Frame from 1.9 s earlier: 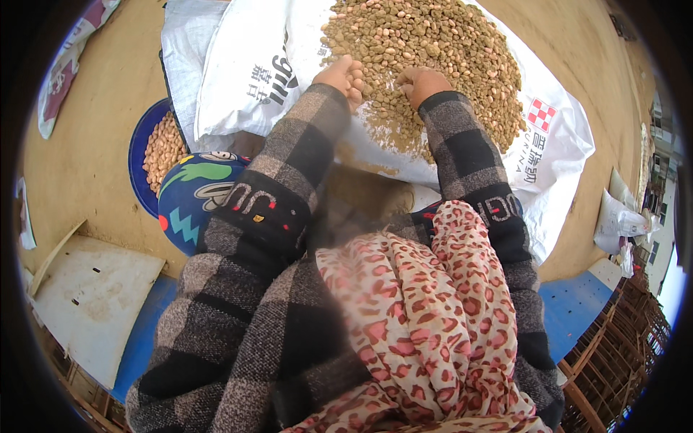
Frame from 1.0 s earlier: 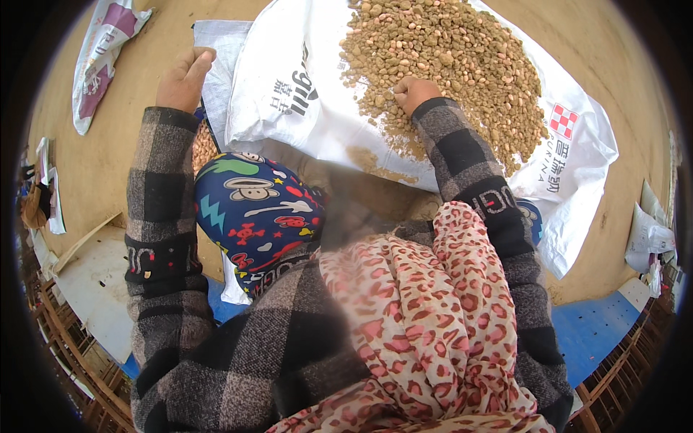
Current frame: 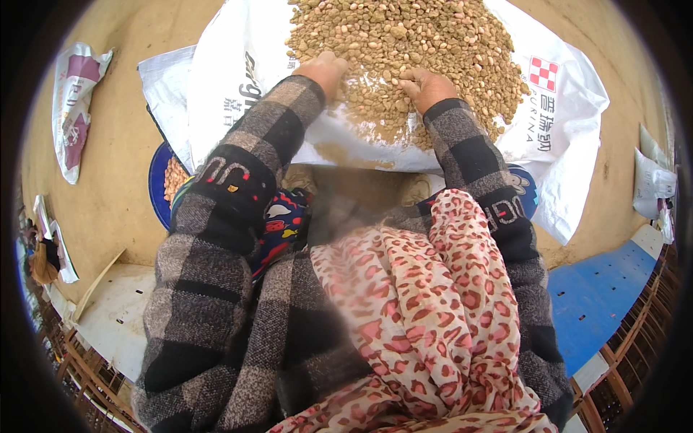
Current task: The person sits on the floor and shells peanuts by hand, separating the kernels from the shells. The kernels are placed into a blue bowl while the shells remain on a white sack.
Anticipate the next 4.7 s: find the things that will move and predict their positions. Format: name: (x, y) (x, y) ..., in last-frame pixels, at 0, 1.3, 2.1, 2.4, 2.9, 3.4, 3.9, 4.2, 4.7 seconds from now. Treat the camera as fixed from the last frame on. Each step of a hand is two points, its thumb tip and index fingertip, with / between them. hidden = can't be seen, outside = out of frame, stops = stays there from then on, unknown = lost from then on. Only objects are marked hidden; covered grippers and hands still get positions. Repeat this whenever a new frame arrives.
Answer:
left hand: (334, 75)/(340, 71) (367, 64)/(364, 70) (361, 109)/(354, 100) (356, 116)/(351, 106) (354, 93)/(351, 98) (373, 100)/(378, 101) (382, 90)/(379, 89) (381, 102)/(382, 93) (383, 99)/(376, 98)
right hand: (403, 83)/(413, 82) (408, 76)/(415, 77) (412, 108)/(409, 101) (406, 113)/(410, 108) (413, 90)/(415, 96) (400, 118)/(396, 111) (408, 103)/(405, 94) (418, 112)/(418, 103) (408, 104)/(412, 98)

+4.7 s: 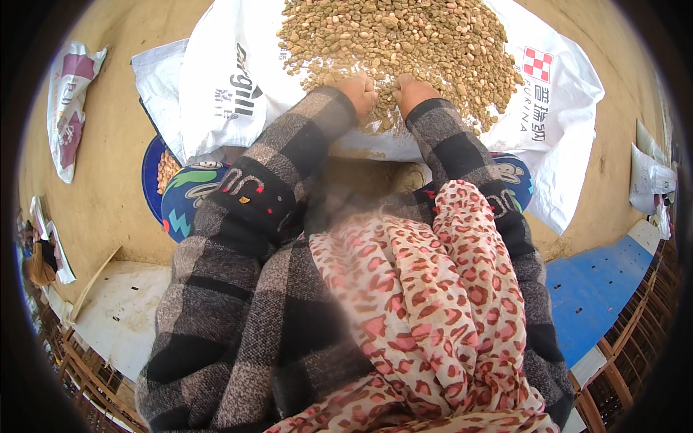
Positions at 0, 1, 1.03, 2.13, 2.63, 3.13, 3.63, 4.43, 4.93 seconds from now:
handful of peanut kernels: hidden (422, 103) (422, 104) hidden hidden hidden hidden (365, 96) (159, 70)
left hand: (372, 89)/(365, 88) (377, 71)/(367, 72) (377, 69)/(368, 72) (371, 58)/(366, 56) (343, 57)/(336, 58) (323, 47)/(327, 53) (363, 86)/(352, 80) (363, 70)/(377, 78) (146, 43)/(163, 52)
right hand: (398, 94)/(402, 87) (415, 87)/(411, 91) (420, 83)/(415, 87) (388, 102)/(395, 108) (408, 65)/(404, 67) (403, 55)/(404, 52) (416, 63)/(419, 61) (369, 78)/(376, 73) (350, 62)/(345, 51)

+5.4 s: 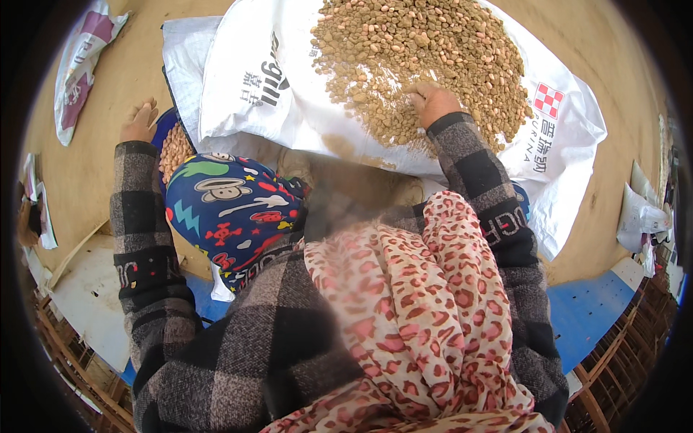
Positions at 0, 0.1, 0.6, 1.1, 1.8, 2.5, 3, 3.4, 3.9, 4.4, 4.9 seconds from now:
left hand: (144, 100)/(151, 96) (173, 61)/(180, 53) (360, 85)/(354, 78) (343, 88)/(344, 81) (338, 64)/(339, 66) (356, 93)/(344, 89) (361, 90)/(353, 89) (348, 63)/(357, 66) (330, 24)/(339, 38) (329, 21)/(338, 31) (350, 59)/(364, 69)
right hand: (412, 97)/(410, 92) (416, 85)/(415, 82) (401, 64)/(398, 47) (414, 94)/(412, 86) (407, 69)/(409, 64) (388, 66)/(390, 62) (392, 66)/(389, 65) (353, 74)/(354, 71) (391, 94)/(392, 86) (392, 90)/(394, 85) (363, 61)/(367, 57)

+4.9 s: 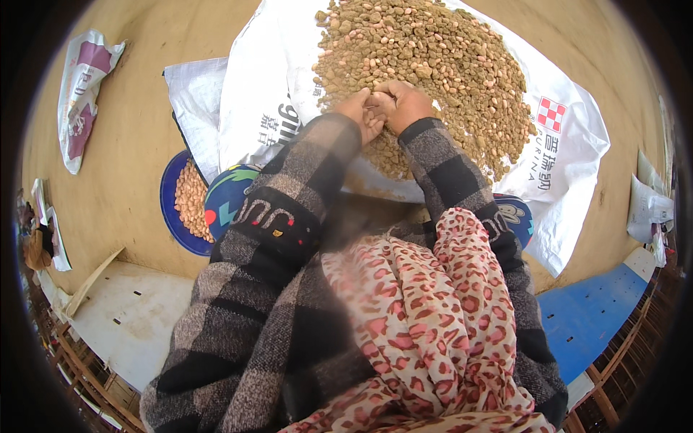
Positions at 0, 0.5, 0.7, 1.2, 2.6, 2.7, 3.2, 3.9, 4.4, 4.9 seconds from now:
handful of peanut kernels: (374, 116) hidden hidden hidden (330, 116) (326, 116) (323, 115) (345, 119) (348, 118) (355, 120)
left hand: (365, 89)/(378, 99) (327, 87)/(340, 97) (324, 91)/(337, 99) (353, 133)/(354, 129) (312, 99)/(328, 103) (308, 97)/(323, 102) (308, 96)/(323, 102) (332, 97)/(348, 104) (337, 99)/(350, 105) (349, 99)/(360, 107)
right hand: (377, 94)/(380, 89) (388, 121)/(387, 118) (399, 120)/(400, 116) (373, 101)/(376, 93) (363, 91)/(363, 75) (364, 100)/(356, 84) (377, 99)/(368, 91) (398, 85)/(403, 81) (397, 98)/(398, 93) (394, 105)/(402, 104)

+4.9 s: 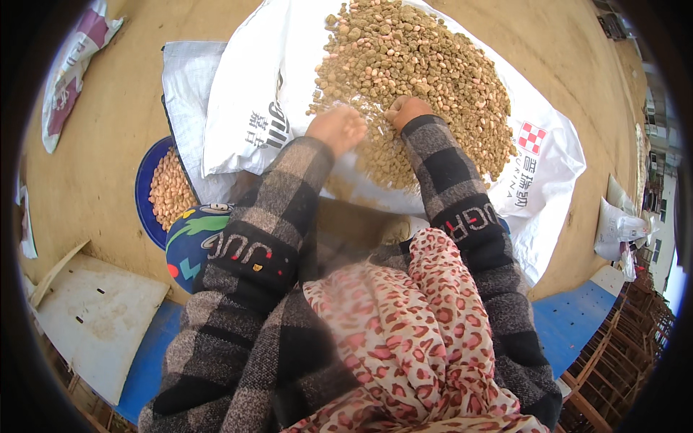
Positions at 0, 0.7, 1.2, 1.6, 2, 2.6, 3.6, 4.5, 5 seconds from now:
handful of peanut kernels: (350, 127) hidden hidden (334, 116) hidden hidden hidden hidden hidden
handful of peanut kernels: hidden hidden hidden hidden hidden hidden hidden (416, 104) (386, 99)
left hand: (348, 105)/(357, 114) (340, 105)/(350, 110) (348, 102)/(360, 110) (323, 98)/(335, 101) (332, 72)/(342, 74) (142, 121)/(147, 119) (359, 103)/(353, 105) (355, 107)/(352, 108) (327, 83)/(331, 86)
right hand: (388, 116)/(395, 116) (407, 109)/(410, 111) (367, 117)/(373, 113) (376, 126)/(373, 106) (409, 173)/(406, 153) (410, 121)/(410, 118) (394, 107)/(398, 104) (416, 87)/(411, 90) (376, 100)/(366, 90)

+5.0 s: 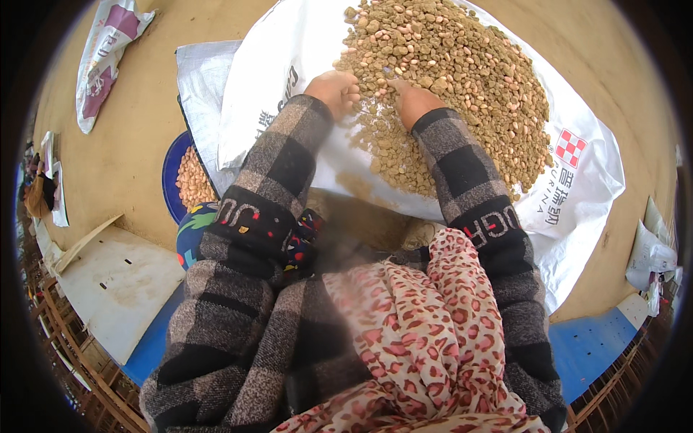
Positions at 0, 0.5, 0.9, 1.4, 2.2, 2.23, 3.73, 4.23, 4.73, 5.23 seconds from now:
handful of peanut kernels: (411, 95) (379, 91) (355, 88) (374, 110) (362, 109) (358, 107) stops
left hand: (349, 76)/(355, 79) (382, 105)/(373, 98) (351, 68)/(359, 77) (371, 89)/(381, 99) (348, 87)/(368, 93) (345, 87)/(365, 92) (345, 82)/(362, 88) (340, 82)/(357, 86) (346, 80)/(362, 84) (347, 81)/(364, 88)
right hand: (403, 94)/(394, 83) (408, 93)/(409, 85) (420, 101)/(432, 100) (435, 102)/(442, 103) (392, 85)/(391, 77) (391, 84)/(390, 75) (405, 96)/(405, 88) (391, 104)/(394, 98) (390, 85)/(391, 77) (399, 78)/(406, 76)

